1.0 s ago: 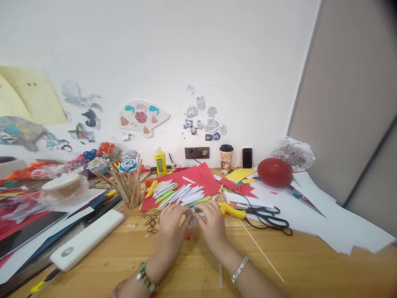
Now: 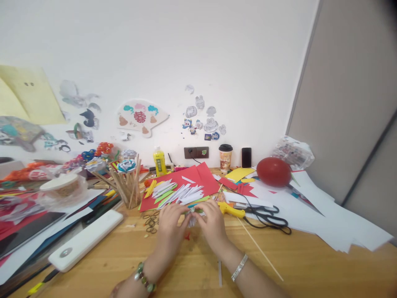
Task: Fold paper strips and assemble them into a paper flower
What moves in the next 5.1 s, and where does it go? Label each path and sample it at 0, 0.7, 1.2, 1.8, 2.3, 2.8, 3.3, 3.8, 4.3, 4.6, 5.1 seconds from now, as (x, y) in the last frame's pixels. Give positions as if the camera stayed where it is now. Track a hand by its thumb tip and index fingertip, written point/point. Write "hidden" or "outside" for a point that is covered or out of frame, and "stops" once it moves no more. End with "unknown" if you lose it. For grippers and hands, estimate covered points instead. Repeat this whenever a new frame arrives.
white paper flower with green leaves: (192, 219) (195, 232) (195, 239) (195, 240) (196, 237) (193, 233) (193, 233) (194, 230) (191, 228) (186, 221) (189, 218)
left hand: (189, 213)/(189, 212) (194, 221)/(190, 220) (197, 228)/(192, 226) (197, 229)/(191, 228) (195, 228)/(192, 226) (192, 218)/(190, 221) (195, 219)/(188, 223) (194, 218)/(187, 223) (193, 215)/(187, 220) (189, 210)/(182, 215) (189, 210)/(184, 216)
right hand: (194, 212)/(193, 210) (194, 217)/(196, 219) (195, 228)/(195, 225) (197, 229)/(197, 226) (198, 225)/(197, 224) (193, 221)/(193, 220) (192, 223)/(191, 224) (192, 221)/(193, 225) (193, 224)/(195, 232) (194, 225)/(192, 231) (190, 217)/(188, 218)

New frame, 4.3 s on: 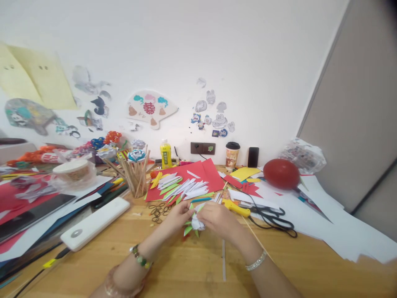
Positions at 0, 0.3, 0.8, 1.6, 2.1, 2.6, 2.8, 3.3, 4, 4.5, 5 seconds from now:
white paper flower with green leaves: (197, 222) (192, 214) (195, 212) (194, 209) (197, 205) (197, 203) (199, 200) (200, 201) (206, 200) (208, 202) (205, 214)
left hand: (200, 209)/(193, 213) (196, 204)/(187, 208) (196, 204)/(190, 209) (193, 199)/(188, 204) (192, 200)/(190, 196) (194, 199)/(197, 193) (198, 204)/(200, 192) (200, 204)/(201, 194) (195, 200)/(193, 185) (169, 191)/(172, 186) (199, 211)/(200, 207)
right hand: (199, 218)/(200, 225) (200, 219)/(197, 225) (196, 211)/(194, 211) (201, 210)/(195, 206) (200, 207)/(197, 198) (199, 208)/(197, 193) (202, 206)/(198, 191) (203, 204)/(199, 192) (213, 193)/(210, 189) (215, 194)/(213, 186) (204, 202)/(202, 196)

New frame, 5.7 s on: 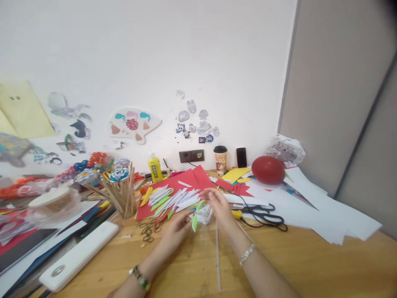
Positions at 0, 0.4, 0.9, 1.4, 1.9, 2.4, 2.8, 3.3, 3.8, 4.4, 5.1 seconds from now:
white paper flower with green leaves: (202, 214) (197, 218) (191, 210) (188, 209) (187, 218) (185, 216) (188, 225) (189, 231) (191, 230) (188, 224) (187, 219)
left hand: (195, 223)/(197, 212) (193, 222)/(196, 222) (184, 217)/(184, 206) (177, 214)/(179, 208) (176, 213)/(176, 207) (177, 212)/(180, 200) (184, 219)/(188, 217) (189, 219)/(189, 218) (189, 220)/(191, 215) (184, 216)/(184, 212) (182, 214)/(184, 209)
right hand: (208, 194)/(204, 194) (199, 207)/(198, 203) (199, 208)/(195, 206) (201, 208)/(196, 208) (197, 210)/(195, 212) (194, 212)/(191, 215) (192, 216)/(190, 216) (191, 221)/(189, 217) (192, 218)/(190, 216) (193, 215)/(194, 211) (194, 213)/(197, 209)

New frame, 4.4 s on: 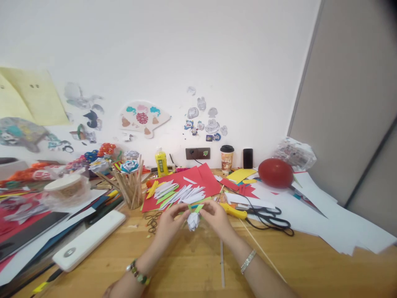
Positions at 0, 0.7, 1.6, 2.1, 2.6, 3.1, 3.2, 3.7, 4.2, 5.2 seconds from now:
white paper flower with green leaves: (194, 219) (193, 215) (194, 223) (195, 226) (195, 225) (198, 228) (199, 229) (200, 239) (201, 243) (201, 245)
left hand: (190, 211)/(190, 208) (188, 209)/(190, 205) (192, 215)/(195, 210) (194, 216)/(194, 214) (193, 215)/(193, 214) (195, 218)/(193, 217) (196, 219)/(192, 219) (200, 226)/(196, 226) (201, 233)/(197, 231) (201, 233)/(194, 233)
right hand: (199, 211)/(199, 207) (200, 210)/(203, 206) (197, 214)/(192, 209) (197, 214)/(195, 214) (197, 214)/(194, 212) (199, 218)/(198, 215) (198, 219)/(197, 216) (197, 227)/(200, 225) (197, 235)/(200, 229) (198, 235)/(200, 230)

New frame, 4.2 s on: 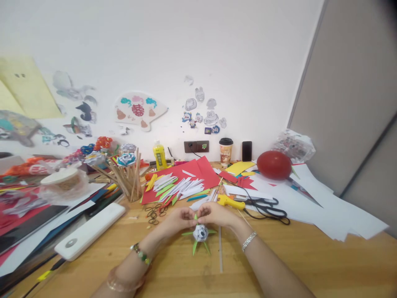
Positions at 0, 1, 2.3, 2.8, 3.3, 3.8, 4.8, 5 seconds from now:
white paper flower with green leaves: (200, 233) (199, 234) (203, 235) (202, 234) (200, 227) (198, 224) (194, 220) (192, 219)
left hand: (200, 223)/(195, 222) (199, 223)/(193, 223) (202, 225)/(198, 225) (201, 224)/(197, 223) (197, 211)/(198, 210) (198, 207)/(194, 212) (192, 203)/(188, 209) (191, 202)/(188, 208)
right hand: (196, 225)/(199, 219) (196, 225)/(199, 220) (198, 227)/(200, 220) (198, 226)/(200, 220) (199, 217)/(198, 213) (197, 212)/(196, 215) (195, 213)/(191, 215) (193, 218)/(186, 208)

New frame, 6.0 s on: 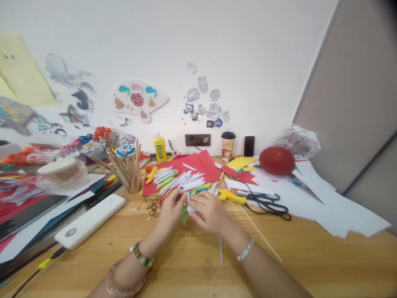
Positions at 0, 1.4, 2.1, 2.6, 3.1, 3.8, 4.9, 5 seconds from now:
white paper flower with green leaves: (189, 209) (190, 204) (192, 198) (198, 210) (198, 206) (198, 206) (199, 223) (198, 223)
left hand: (190, 194)/(187, 199) (187, 192)/(186, 198) (181, 188)/(182, 193) (198, 200)/(196, 196) (195, 201)/(196, 199) (194, 202)/(195, 202) (201, 211)/(197, 211) (201, 211)/(197, 211)
right hand: (190, 213)/(185, 203) (192, 209)/(186, 194) (204, 189)/(198, 184) (199, 198)/(198, 196) (197, 198)/(199, 197) (196, 199)/(197, 199) (195, 210)/(199, 208) (195, 209)/(198, 208)

